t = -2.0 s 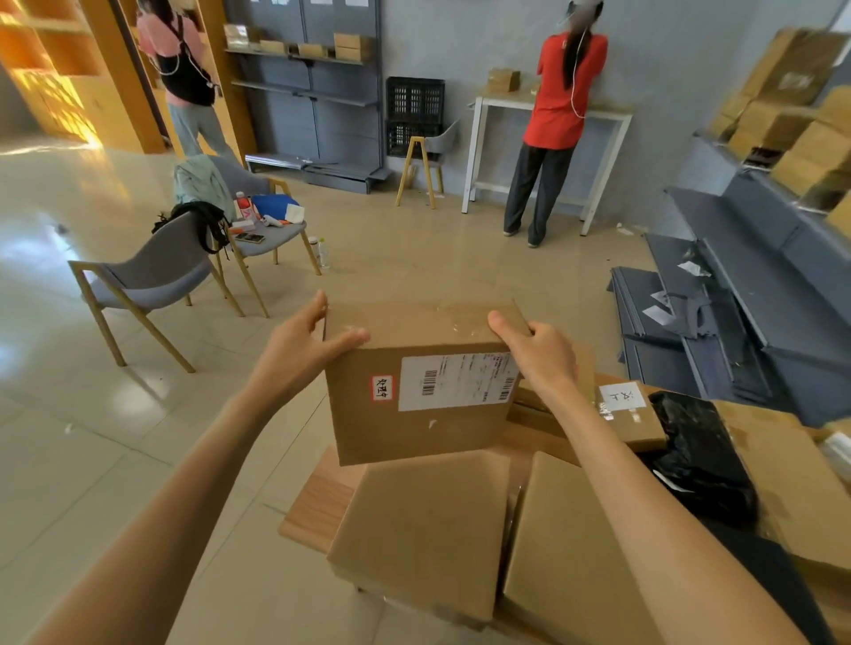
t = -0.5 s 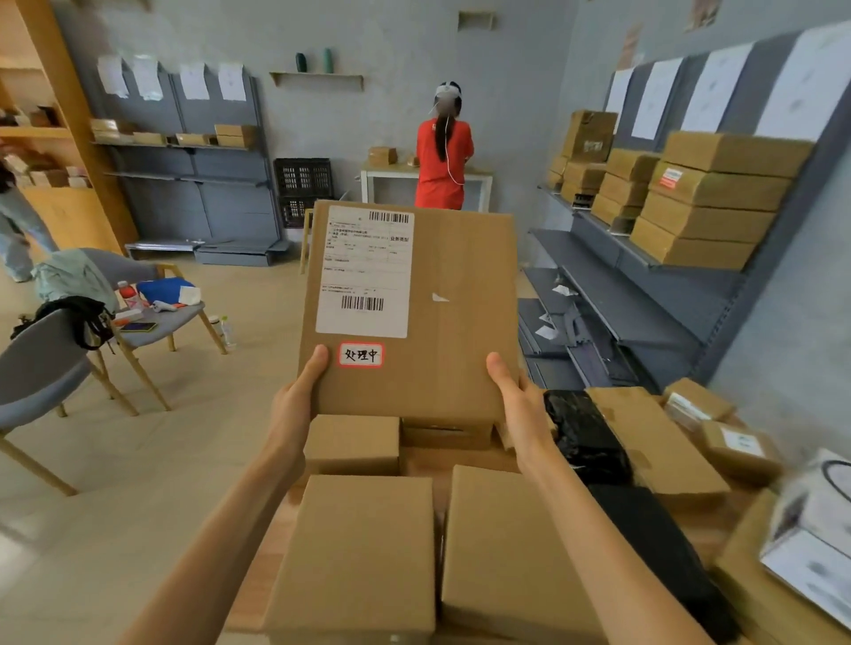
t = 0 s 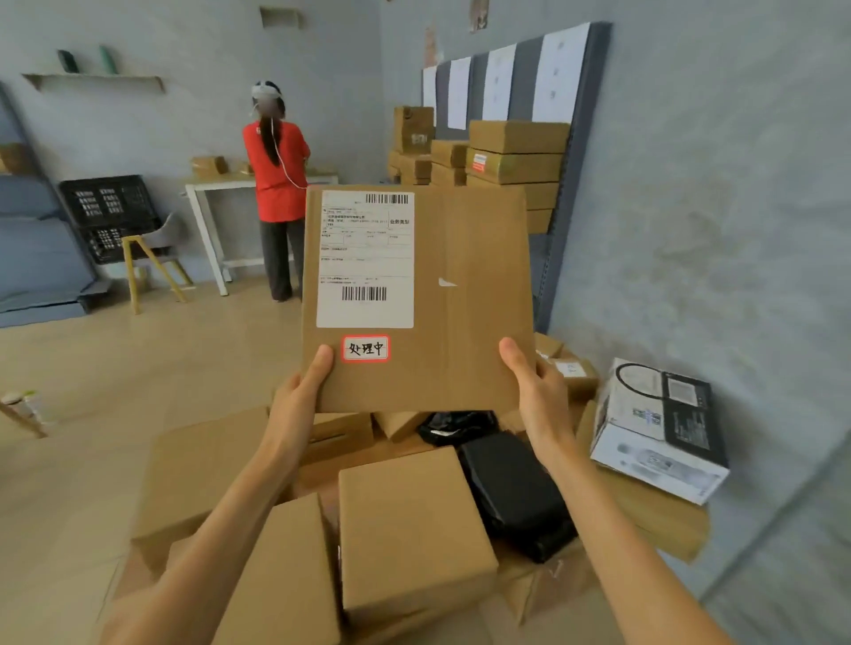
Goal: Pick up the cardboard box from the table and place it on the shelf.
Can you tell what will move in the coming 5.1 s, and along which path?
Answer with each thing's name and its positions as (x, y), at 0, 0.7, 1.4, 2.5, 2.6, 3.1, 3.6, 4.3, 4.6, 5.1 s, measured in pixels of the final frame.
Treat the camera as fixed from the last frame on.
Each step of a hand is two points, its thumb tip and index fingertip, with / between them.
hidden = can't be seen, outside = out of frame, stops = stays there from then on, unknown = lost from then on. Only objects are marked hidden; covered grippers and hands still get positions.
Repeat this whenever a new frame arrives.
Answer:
cardboard box with 处理中 sticker: (419, 299) outside hidden hidden hidden hidden hidden hidden hidden hidden
left hand: (326, 349)/(346, 352) outside/(845, 418) unknown
right hand: (502, 341)/(497, 344) outside unknown

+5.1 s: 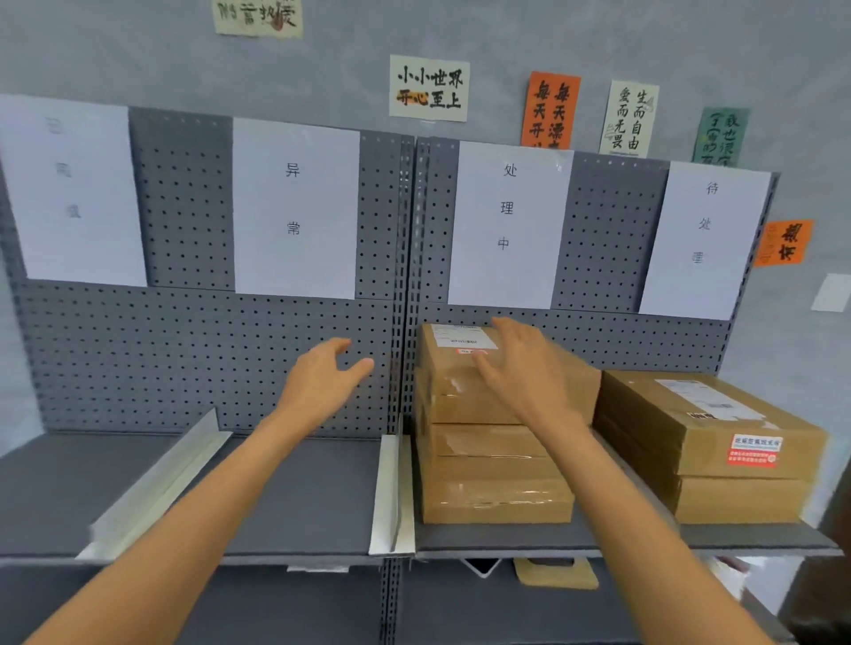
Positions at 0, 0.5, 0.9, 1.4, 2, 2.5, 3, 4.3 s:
left hand: (370, 357)/(348, 335) outside unknown
right hand: (476, 346)/(495, 314) (122, 513)/(141, 434) outside unknown

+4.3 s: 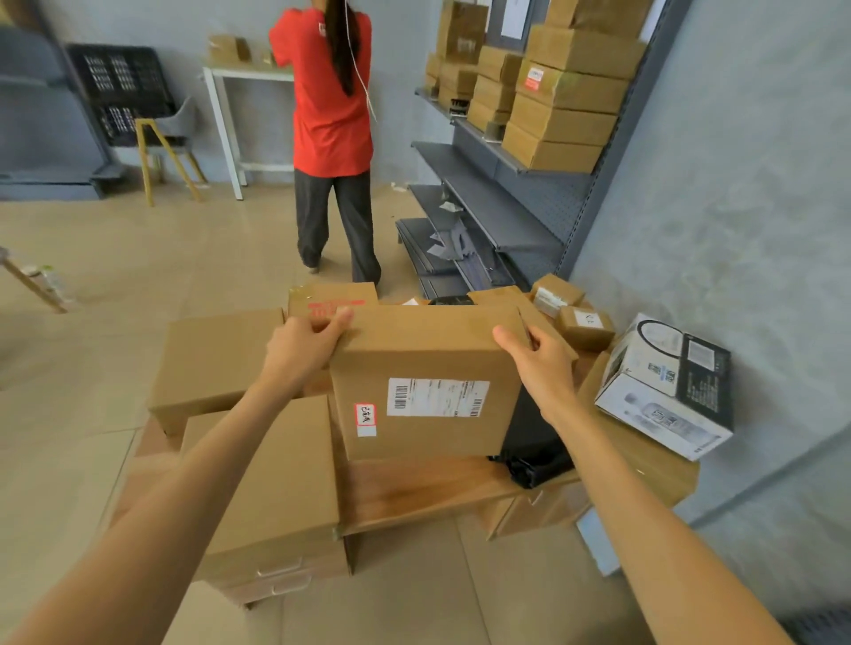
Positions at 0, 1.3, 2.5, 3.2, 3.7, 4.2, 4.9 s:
cardboard box with 已完成 sticker and white strip: (425, 383) (593, 252) outside outside outside outside outside
left hand: (351, 307)/(345, 340) (507, 248)/(500, 265) outside outside outside outside (574, 351)/(569, 321)
right hand: (495, 326)/(497, 330) (683, 311)/(662, 310) outside outside outside outside (703, 385)/(733, 344)

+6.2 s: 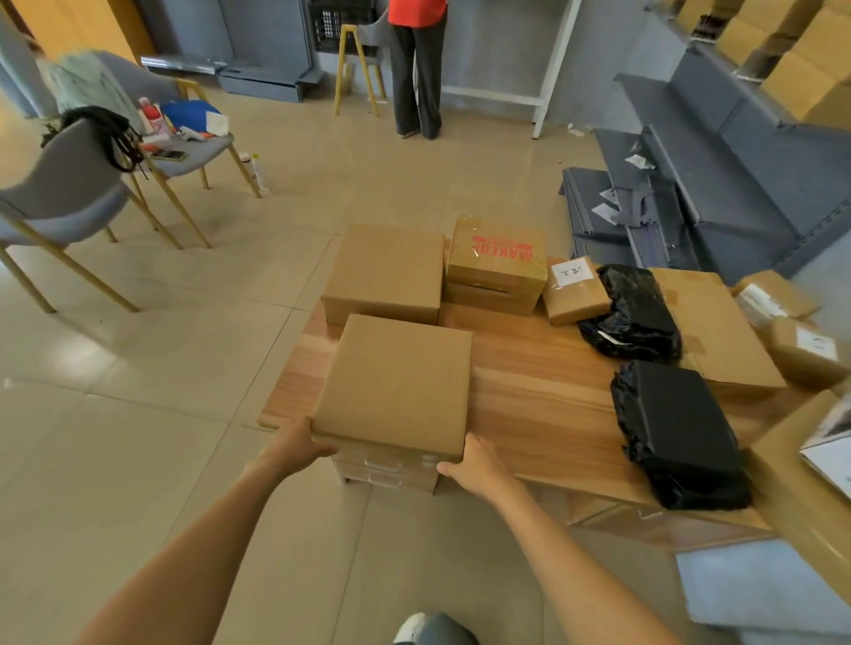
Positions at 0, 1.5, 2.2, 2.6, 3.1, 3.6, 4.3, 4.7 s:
cardboard box with 已完成 sticker: (396, 386) (458, 363) (619, 289) (641, 373) (765, 286) outside hidden hidden
left hand: (336, 449)/(314, 431) (409, 306)/(399, 256) (465, 235)/(464, 246) (580, 293)/(566, 241) (679, 250)/(632, 262) outside unknown
right hand: (438, 462)/(462, 443) (581, 269)/(579, 296) (724, 319)/(720, 307) (741, 346)/(772, 297) outside outside unknown

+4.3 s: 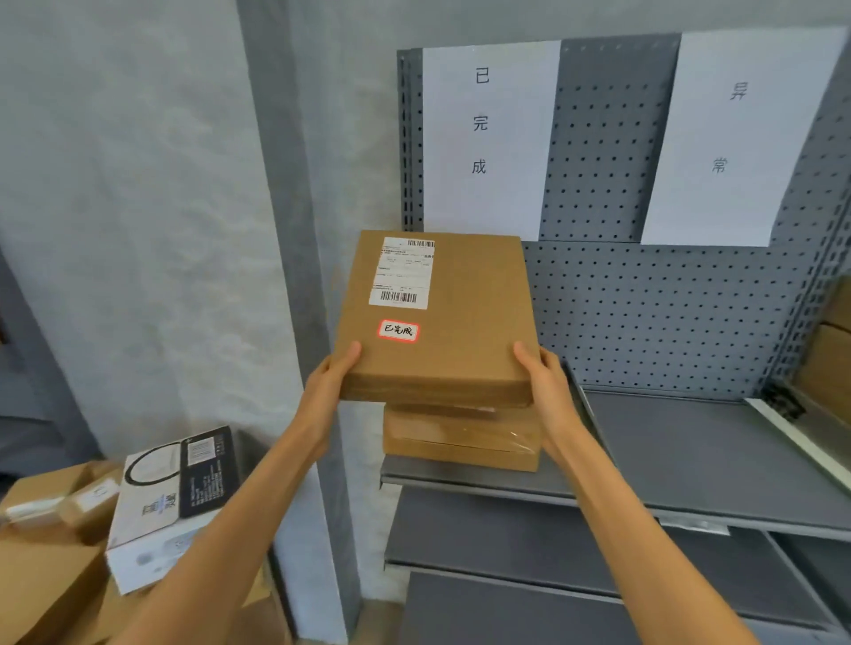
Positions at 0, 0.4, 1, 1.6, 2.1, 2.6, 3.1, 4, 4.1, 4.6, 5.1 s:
cardboard box with 已完成 sticker: (439, 317) (461, 347) (457, 364) (481, 346) stops
left hand: (360, 343)/(362, 342) (395, 343)/(392, 349) (396, 344)/(390, 360) (336, 359)/(315, 340) outside unknown
right hand: (515, 340)/(526, 340) (537, 349)/(540, 353) (531, 349)/(536, 365) (429, 344)/(449, 316) (34, 503)/(41, 443) outside unknown

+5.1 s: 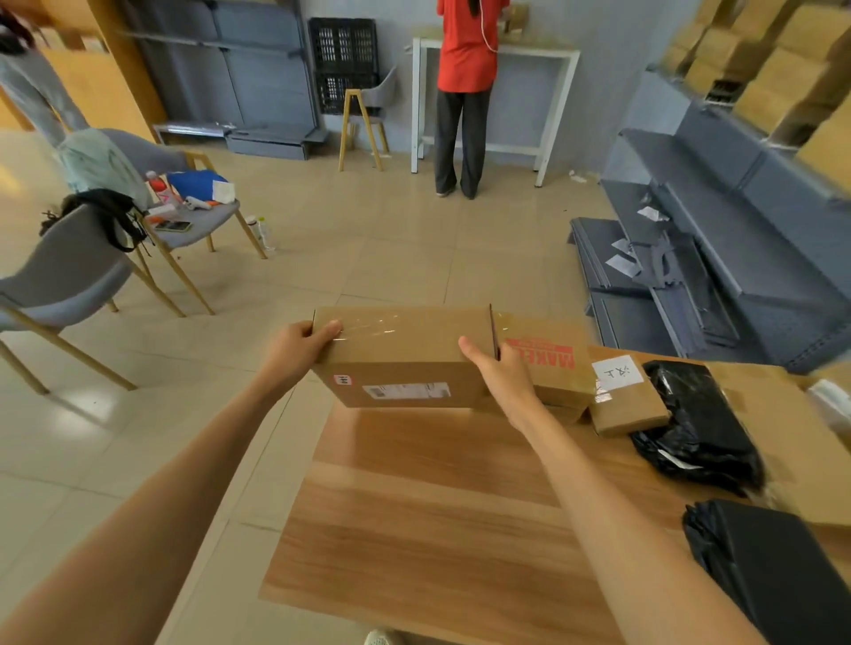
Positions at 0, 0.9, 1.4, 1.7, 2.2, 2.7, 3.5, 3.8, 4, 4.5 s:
cardboard box with 异常件 sticker: (402, 356) (459, 344) (616, 227) (805, 251) outside hidden hidden hidden hidden hidden
left hand: (340, 321)/(332, 349) (409, 394)/(370, 319) (554, 318)/(555, 320) (828, 347)/(817, 349) unknown
right hand: (460, 337)/(464, 339) (576, 288)/(571, 288) outside outside unknown

